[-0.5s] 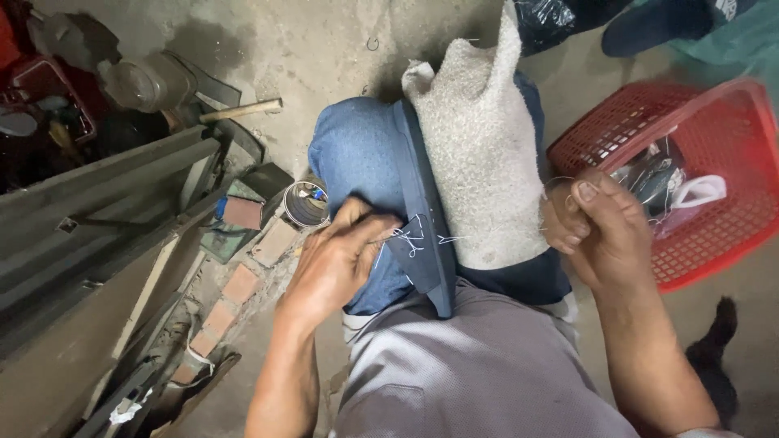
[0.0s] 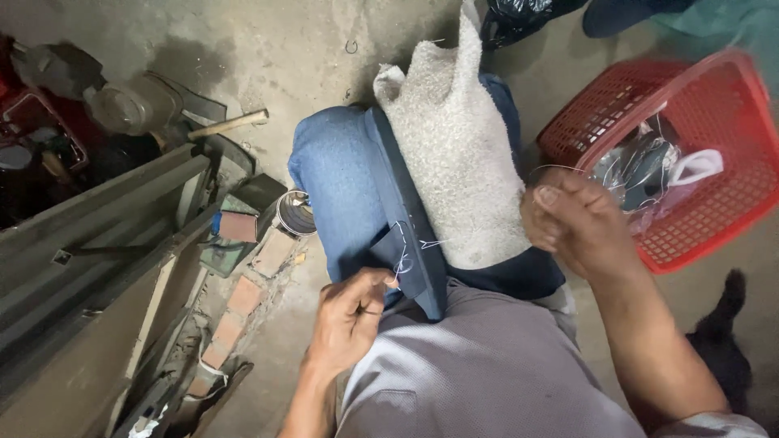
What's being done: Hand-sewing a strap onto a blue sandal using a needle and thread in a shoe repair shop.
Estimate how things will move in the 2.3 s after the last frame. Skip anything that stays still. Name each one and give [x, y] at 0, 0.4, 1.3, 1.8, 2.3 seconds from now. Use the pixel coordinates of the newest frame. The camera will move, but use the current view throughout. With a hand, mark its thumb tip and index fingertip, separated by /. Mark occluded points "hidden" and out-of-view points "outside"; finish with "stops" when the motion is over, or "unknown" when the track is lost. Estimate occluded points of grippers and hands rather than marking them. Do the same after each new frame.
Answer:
white sewing thread: [428, 245] [429, 238] [390, 257] [396, 261] [396, 261]
left hand: [377, 292]/[395, 286] [375, 286]/[391, 288] [350, 320]/[360, 293] [350, 311]/[368, 285] [373, 309]/[390, 278]
right hand: [540, 195]/[555, 223] [670, 164]/[678, 184] [428, 245]/[427, 244] [402, 309]/[443, 267] [428, 305]/[449, 262]

